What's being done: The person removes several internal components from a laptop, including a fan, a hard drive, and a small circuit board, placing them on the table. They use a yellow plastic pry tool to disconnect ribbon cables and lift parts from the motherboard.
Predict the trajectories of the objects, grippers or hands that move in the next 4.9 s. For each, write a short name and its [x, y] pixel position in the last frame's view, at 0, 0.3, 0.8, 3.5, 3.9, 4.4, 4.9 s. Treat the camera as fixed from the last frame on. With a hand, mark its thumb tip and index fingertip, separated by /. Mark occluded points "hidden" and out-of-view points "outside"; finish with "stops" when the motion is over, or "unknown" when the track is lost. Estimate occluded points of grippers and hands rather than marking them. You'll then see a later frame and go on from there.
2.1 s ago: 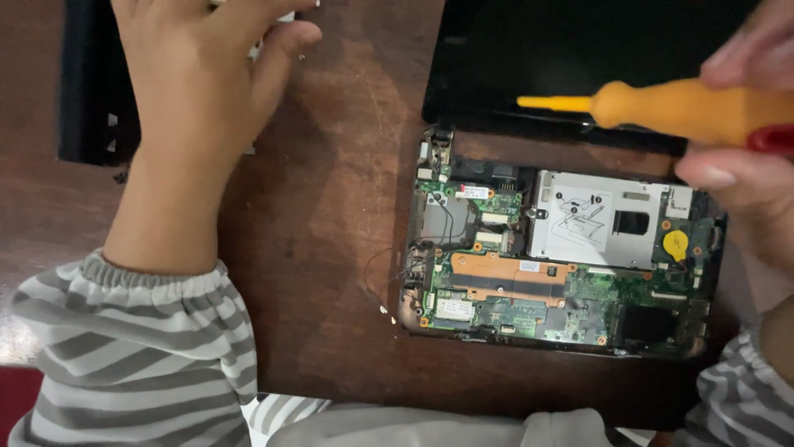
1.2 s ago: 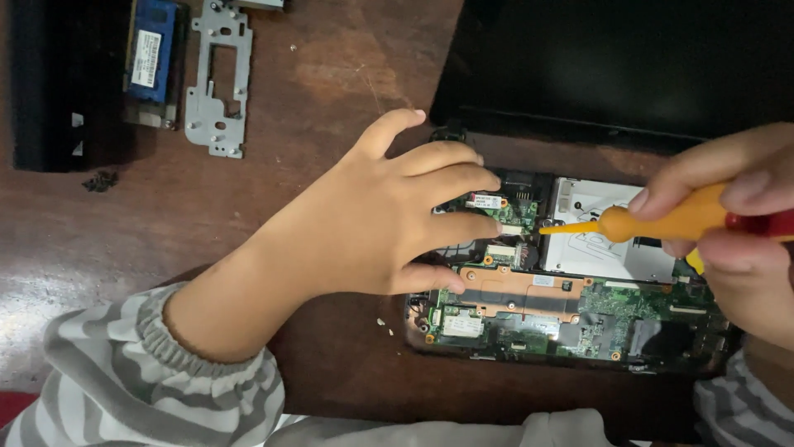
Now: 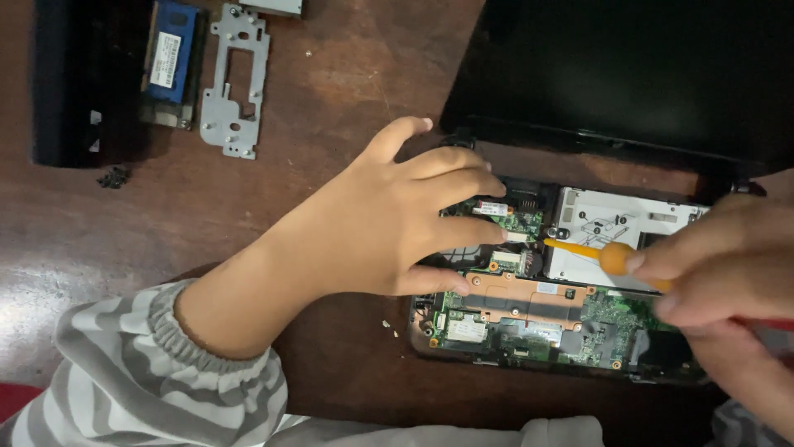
yellow screwdriver with red cap: [633, 263] [678, 252] [673, 260] [672, 281] [668, 258] [624, 265] [705, 297]
right hand: [666, 301]/[661, 313] [732, 238]/[716, 229] [719, 248]/[677, 244] [668, 293]/[655, 235] [679, 254]/[700, 223] [684, 262]/[680, 293] [666, 292]/[676, 286]

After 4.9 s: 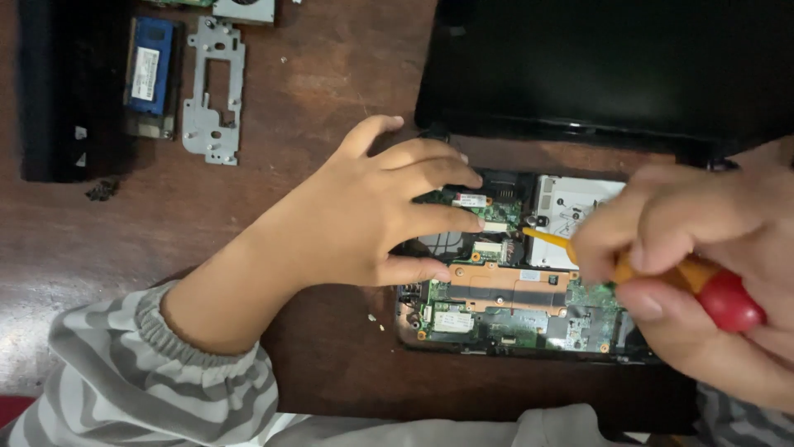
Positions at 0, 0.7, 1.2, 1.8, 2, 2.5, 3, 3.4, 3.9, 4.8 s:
yellow screwdriver with red cap: [664, 271] [643, 254] [635, 251] [640, 254] [657, 267] [648, 243] [644, 238] [667, 235] [652, 239] [649, 245]
left hand: [450, 275]/[471, 228] [449, 275]/[470, 228] [436, 287]/[445, 244] [428, 255]/[439, 263] [427, 257]/[423, 264] [429, 263]/[425, 264] stops
right hand: [628, 269]/[637, 262] [628, 298]/[656, 252] [641, 284]/[620, 241] [636, 278]/[615, 261] [623, 300]/[618, 279] [633, 255]/[640, 210] [645, 264]/[637, 220] [678, 270]/[629, 257] [654, 220]/[624, 187] [653, 230]/[634, 195]

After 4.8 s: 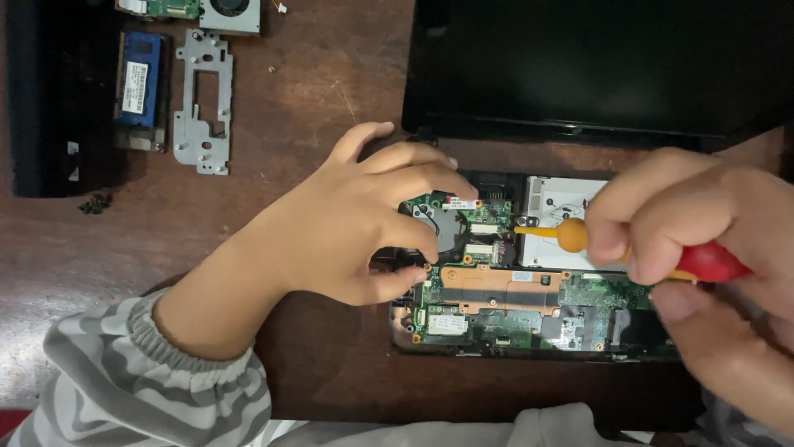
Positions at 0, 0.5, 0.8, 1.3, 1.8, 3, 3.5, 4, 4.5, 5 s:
yellow screwdriver with red cap: [633, 248] [635, 240] [642, 237] [627, 231] [672, 223] [657, 197] [649, 201] [647, 199] [662, 210] [722, 202]
small metal standoff screw: hidden hidden hidden hidden [491, 230] hidden hidden [277, 71] stops
left hand: [422, 271]/[416, 269] [421, 269]/[418, 269] [421, 269]/[417, 268] [421, 268]/[418, 267] [452, 239]/[465, 178] [237, 59]/[243, 55] [245, 59]/[240, 52] [254, 69]/[259, 43] [320, 105]/[341, 109] [439, 202]/[444, 205]
right hand: [636, 234]/[617, 199] [618, 246]/[617, 198] [622, 238]/[646, 208] [648, 250]/[630, 226] [748, 188]/[713, 173] [722, 233]/[696, 180] [722, 202]/[677, 179] [690, 208]/[678, 178] [689, 208]/[680, 182] unknown

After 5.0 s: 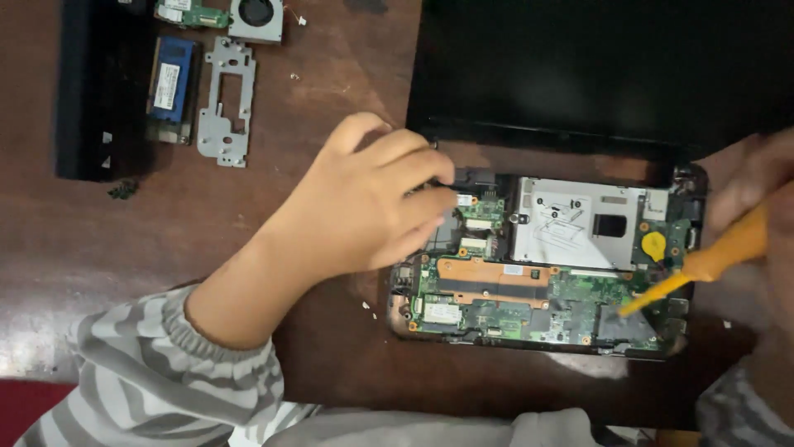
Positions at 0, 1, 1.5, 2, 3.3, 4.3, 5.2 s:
yellow screwdriver with red cap: [692, 208] [790, 202] hidden hidden [570, 295] [565, 303] [549, 311]
left hand: [435, 199]/[440, 202] [438, 178]/[450, 166] [462, 196]/[468, 205] [458, 224]/[442, 228] [464, 260]/[444, 235] [465, 256]/[435, 235] [464, 240]/[442, 235]

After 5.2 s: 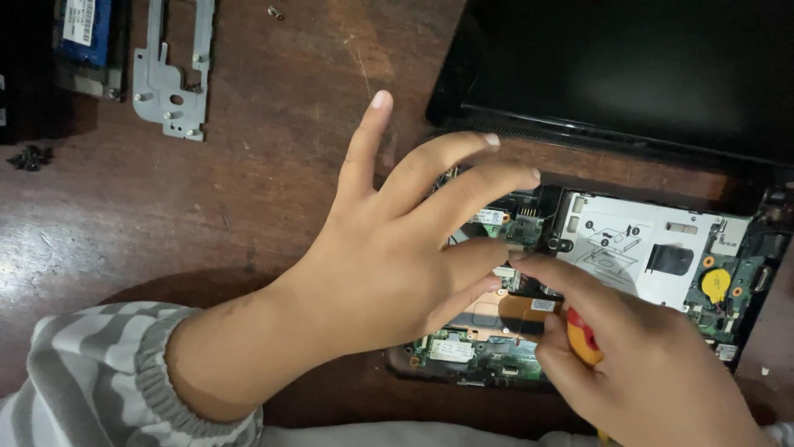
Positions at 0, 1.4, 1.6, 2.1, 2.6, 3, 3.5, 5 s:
yellow screwdriver with red cap: [583, 340] [729, 267] [730, 293] [722, 231] [719, 230] [725, 234] [739, 234] [739, 243]
small green circuit board with white connector: [514, 226] [510, 215] [511, 216] [516, 222] [518, 229] [526, 222] outside outside
left hand: [501, 259]/[476, 256] [485, 239]/[476, 203] [483, 239]/[477, 203] [483, 239]/[486, 199] [486, 206]/[486, 210] [451, 171]/[465, 194] outside outside
right hand: [555, 339]/[528, 263] outside outside outside/[790, 192] outside/[788, 191] outside/[790, 194] outside outside

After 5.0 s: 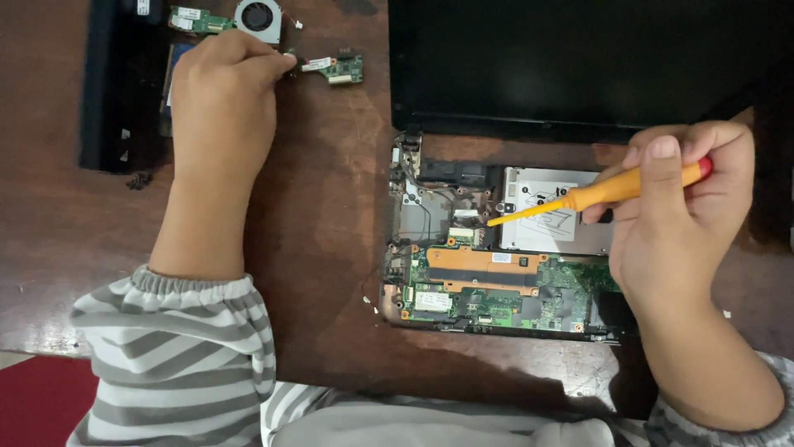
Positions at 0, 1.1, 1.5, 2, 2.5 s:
left hand: [269, 59]/[288, 54] [278, 57]/[319, 60] [255, 49]/[297, 53] [268, 44]/[291, 52] [277, 49]/[291, 53]

